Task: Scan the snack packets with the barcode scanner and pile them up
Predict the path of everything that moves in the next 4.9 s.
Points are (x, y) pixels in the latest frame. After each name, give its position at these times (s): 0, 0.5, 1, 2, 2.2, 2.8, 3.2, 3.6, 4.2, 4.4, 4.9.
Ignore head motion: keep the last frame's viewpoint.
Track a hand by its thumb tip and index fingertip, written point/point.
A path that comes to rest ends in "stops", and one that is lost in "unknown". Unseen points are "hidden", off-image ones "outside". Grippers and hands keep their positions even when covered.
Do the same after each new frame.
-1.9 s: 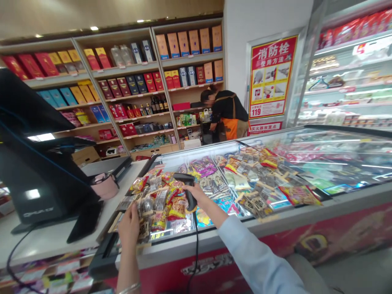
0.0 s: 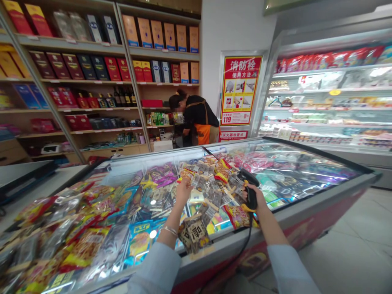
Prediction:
black barcode scanner: (251, 187) (249, 186) (205, 178) (147, 209) (147, 207) (118, 214) (113, 225) (114, 227) (113, 226) (124, 210) (198, 191)
clear packet of dark snack: (186, 174) (183, 172) (136, 170) (115, 189) (114, 185) (33, 220) (38, 234) stops
left hand: (192, 187)/(190, 182) (185, 181)/(186, 180) (126, 182)/(127, 181) (108, 204)/(111, 201) (99, 203)/(102, 202) (7, 244)/outside (16, 255)/(19, 242) (12, 260)/(13, 253) (22, 255)/(25, 255) (28, 242)/(35, 240) (127, 209)/(128, 204)
right hand: (246, 184)/(246, 185) (245, 182)/(246, 183) (195, 176)/(197, 176) (137, 211)/(141, 217) (137, 211)/(140, 212) (108, 215)/(111, 218) (106, 225)/(107, 228) (105, 228)/(108, 229) (105, 224)/(107, 226) (116, 211)/(118, 214) (189, 189)/(192, 190)

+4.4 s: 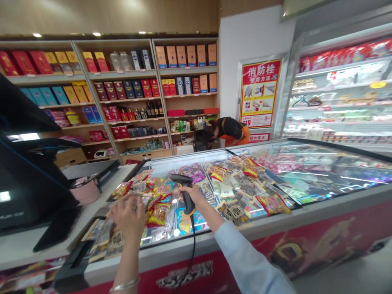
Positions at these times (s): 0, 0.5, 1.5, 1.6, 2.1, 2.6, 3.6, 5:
black barcode scanner: (184, 189) (240, 176) (282, 185) (282, 183) (282, 183) (281, 174) (231, 186) (184, 196)
small clear packet of brown snack: hidden hidden (232, 191) (232, 191) (231, 189) (213, 181) (181, 170) (123, 192)
left hand: (141, 199)/(141, 200) (189, 187)/(188, 184) (242, 193)/(235, 192) (245, 202)/(235, 195) (235, 193)/(230, 185) (219, 181)/(211, 178) (185, 169)/(176, 164) (142, 195)/(129, 188)
right hand: (180, 189)/(181, 192) (233, 174)/(234, 177) (276, 181)/(275, 182) (277, 181)/(276, 183) (277, 182)/(278, 183) (274, 172)/(273, 175) (225, 189)/(227, 192) (177, 195)/(178, 197)

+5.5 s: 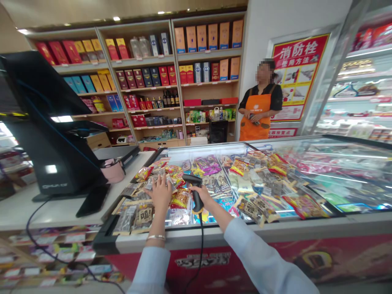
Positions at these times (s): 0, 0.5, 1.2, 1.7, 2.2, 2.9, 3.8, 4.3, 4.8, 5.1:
black barcode scanner: (195, 189) (198, 183) (230, 139) (281, 155) (304, 172) (304, 178) (281, 160) (239, 176) stops
small clear packet of brown snack: (154, 181) hidden hidden (166, 183) stops
small clear packet of dark snack: hidden hidden hidden hidden (258, 174) (260, 175) (214, 160) (201, 165) stops
left hand: (168, 181)/(165, 174) (172, 176)/(171, 172) (163, 121)/(161, 107) (217, 149)/(215, 143) (264, 182)/(255, 170) (277, 197)/(267, 178) (219, 167)/(211, 154) (204, 170)/(198, 158) (207, 173)/(201, 161) (204, 172)/(197, 160)
right hand: (190, 188)/(191, 190) (194, 181)/(194, 183) (223, 137)/(223, 139) (274, 152)/(274, 154) (296, 168)/(298, 171) (298, 174)/(297, 175) (275, 158)/(275, 159) (234, 176)/(235, 179) (233, 179)/(235, 180) (232, 175)/(234, 178)

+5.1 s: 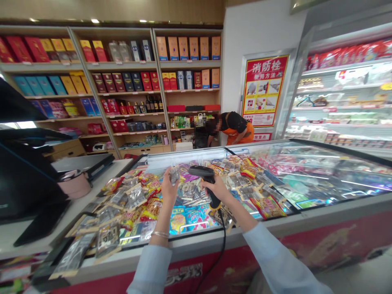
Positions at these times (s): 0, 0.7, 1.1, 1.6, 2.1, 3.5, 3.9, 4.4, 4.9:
black barcode scanner: (208, 181) (176, 191) (174, 196) (175, 195) (175, 195) (257, 179) stops
small clear packet of dark snack: (174, 175) (125, 189) (132, 192) (132, 192) (132, 192) hidden hidden hidden hidden
left hand: (178, 179)/(170, 168) (134, 189)/(119, 187) (122, 194)/(122, 188) (124, 193)/(121, 188) (123, 191)/(118, 187) (211, 174)/(205, 167) (215, 179)/(208, 170) (217, 178)/(207, 170) (216, 180)/(205, 174)
right hand: (200, 182)/(203, 185) (172, 189)/(173, 192) (170, 194)/(170, 197) (170, 194)/(170, 197) (170, 193)/(170, 195) (252, 176)/(251, 178) stops

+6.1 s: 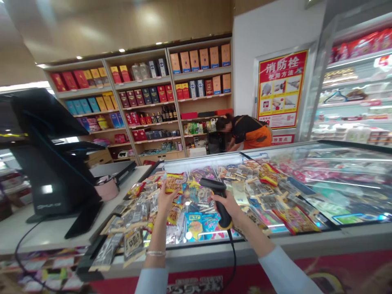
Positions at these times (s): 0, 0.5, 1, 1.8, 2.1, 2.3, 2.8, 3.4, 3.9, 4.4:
black barcode scanner: (218, 198) (207, 204) (211, 203) (221, 200) (251, 187) (273, 183) (300, 190) stops
yellow and red snack packet: (175, 182) (162, 184) (150, 185) (152, 181) stops
right hand: (210, 195)/(212, 196) (199, 203)/(201, 206) (203, 201)/(204, 203) (215, 198)/(215, 200) (244, 185)/(244, 187) (267, 181)/(265, 183) (293, 186)/(293, 188) (296, 188)/(293, 189) (296, 187)/(296, 190) (293, 187)/(293, 189)

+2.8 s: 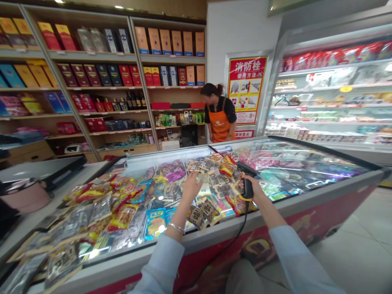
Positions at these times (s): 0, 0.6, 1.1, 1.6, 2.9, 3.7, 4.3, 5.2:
black barcode scanner: (247, 179) (248, 179) (248, 180) (247, 179) (177, 192) (175, 193) (149, 204) (152, 201)
small tan-edged snack packet: (212, 177) (213, 178) (216, 175) (214, 173) (136, 174) (89, 183) (68, 211) (72, 213)
left hand: (200, 180)/(198, 172) (213, 182)/(208, 176) (220, 186)/(210, 176) (218, 184)/(204, 165) (140, 184)/(133, 165) (101, 188)/(83, 175) (76, 205)/(73, 204) (57, 211)/(61, 205)
right hand: (242, 176)/(242, 178) (244, 177)/(243, 178) (245, 176)/(245, 179) (242, 176)/(243, 178) (170, 195)/(172, 198) (167, 192)/(169, 193) (143, 203)/(144, 205) (147, 201)/(147, 204)

